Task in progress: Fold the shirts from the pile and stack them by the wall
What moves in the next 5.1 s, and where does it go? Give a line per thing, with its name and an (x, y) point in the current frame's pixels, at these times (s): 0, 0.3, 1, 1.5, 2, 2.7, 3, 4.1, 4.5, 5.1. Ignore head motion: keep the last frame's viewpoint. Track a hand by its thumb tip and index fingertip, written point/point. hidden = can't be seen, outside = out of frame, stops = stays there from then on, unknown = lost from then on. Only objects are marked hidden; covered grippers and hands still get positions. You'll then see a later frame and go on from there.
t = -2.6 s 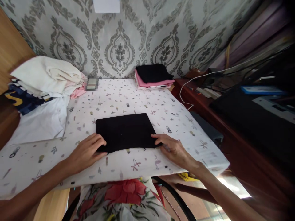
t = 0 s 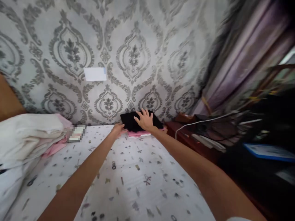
black shirt: (138, 121) (139, 120) (139, 121) (146, 121) (143, 122) stops
white T-shirt: (12, 187) (12, 187) (12, 187) (12, 187) (12, 187) outside outside (96, 185) (102, 155) (112, 171)
left hand: (127, 125)/(125, 125) (122, 134)/(121, 134) (128, 120)/(126, 119) (125, 125)/(122, 122) (50, 184)/(41, 189) unknown
right hand: (136, 118)/(138, 113) (133, 121)/(135, 117) (151, 113)/(151, 111) (138, 118)/(139, 113) (133, 132)/(132, 128) outside outside (142, 204)/(152, 214) (146, 141)/(144, 145) (154, 163)/(156, 163)

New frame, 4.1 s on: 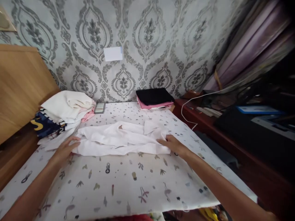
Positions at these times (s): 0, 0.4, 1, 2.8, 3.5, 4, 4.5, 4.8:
white T-shirt: (121, 139) (123, 121) (132, 130) (134, 154) (145, 152) (153, 149) (146, 148) (142, 143)
right hand: (156, 139)/(163, 143) (159, 104)/(158, 108) (165, 117)/(166, 119) (194, 157)/(189, 154) (198, 165)/(207, 171) unknown

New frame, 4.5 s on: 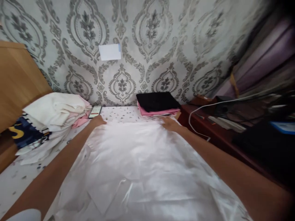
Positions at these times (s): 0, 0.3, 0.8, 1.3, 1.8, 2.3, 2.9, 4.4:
white T-shirt: (141, 169) (137, 164) (136, 162) (134, 159) (137, 162) (142, 157) (128, 166) (134, 156)
left hand: (105, 122)/(102, 122) (102, 115)/(103, 115) (105, 120)/(101, 121) (103, 118)/(102, 116) (103, 118)/(107, 116) (95, 138)/(99, 133) outside (94, 157)/(94, 158)

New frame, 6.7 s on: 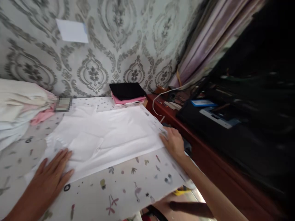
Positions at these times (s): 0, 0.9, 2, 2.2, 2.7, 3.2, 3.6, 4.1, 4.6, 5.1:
white T-shirt: (106, 136) (113, 141) (111, 143) (109, 142) (115, 140) (113, 140) (112, 142) (114, 141) (106, 146) (102, 147)
left hand: (67, 172)/(72, 151) (84, 110)/(84, 106) (71, 141)/(70, 147) (80, 148)/(79, 155) (62, 131)/(65, 130) (92, 154)/(87, 142) (69, 148)/(77, 148) (53, 130)/(58, 130) (57, 135)/(59, 135) (94, 141)/(93, 142)
right hand: (160, 133)/(161, 128) (134, 109)/(129, 107) (147, 122)/(144, 121) (121, 133)/(119, 125) (96, 137)/(88, 131) (95, 137)/(90, 138) (100, 136)/(90, 136) (100, 137)/(93, 136) (137, 118)/(134, 116) (149, 119)/(150, 119)

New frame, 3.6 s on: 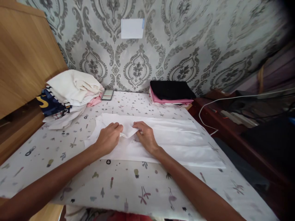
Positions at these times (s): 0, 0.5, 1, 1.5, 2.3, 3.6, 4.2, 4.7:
white T-shirt: (152, 140) (153, 140) (141, 141) (138, 141) (152, 140) stops
left hand: (115, 132)/(120, 135) (104, 115)/(106, 115) (105, 119)/(106, 119) (137, 134)/(133, 134) (116, 137)/(118, 142) (118, 138)/(119, 139) (129, 130)/(127, 120) (110, 127)/(108, 120)
right hand: (139, 131)/(131, 128) (141, 132)/(134, 129) (180, 122)/(176, 120) (196, 128)/(198, 128) (139, 135)/(134, 131) (132, 141)/(127, 133) (130, 127)/(128, 120) (129, 129)/(127, 123)

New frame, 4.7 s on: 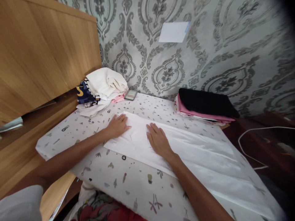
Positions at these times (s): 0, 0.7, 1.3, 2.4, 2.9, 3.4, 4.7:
white T-shirt: (173, 150) (173, 149) (174, 152) (160, 149) (164, 149) (166, 149) (156, 146)
left hand: (130, 126)/(128, 119) (120, 112)/(121, 110) (128, 118)/(133, 118) (194, 145)/(195, 136) (230, 145)/(232, 146) (236, 148)/(241, 146) (171, 128)/(174, 123)
right hand: (148, 133)/(146, 126) (148, 133)/(145, 126) (148, 134)/(145, 128) (251, 182)/(248, 172) (271, 210)/(275, 206) (269, 208)/(277, 217) (179, 169)/(171, 169)

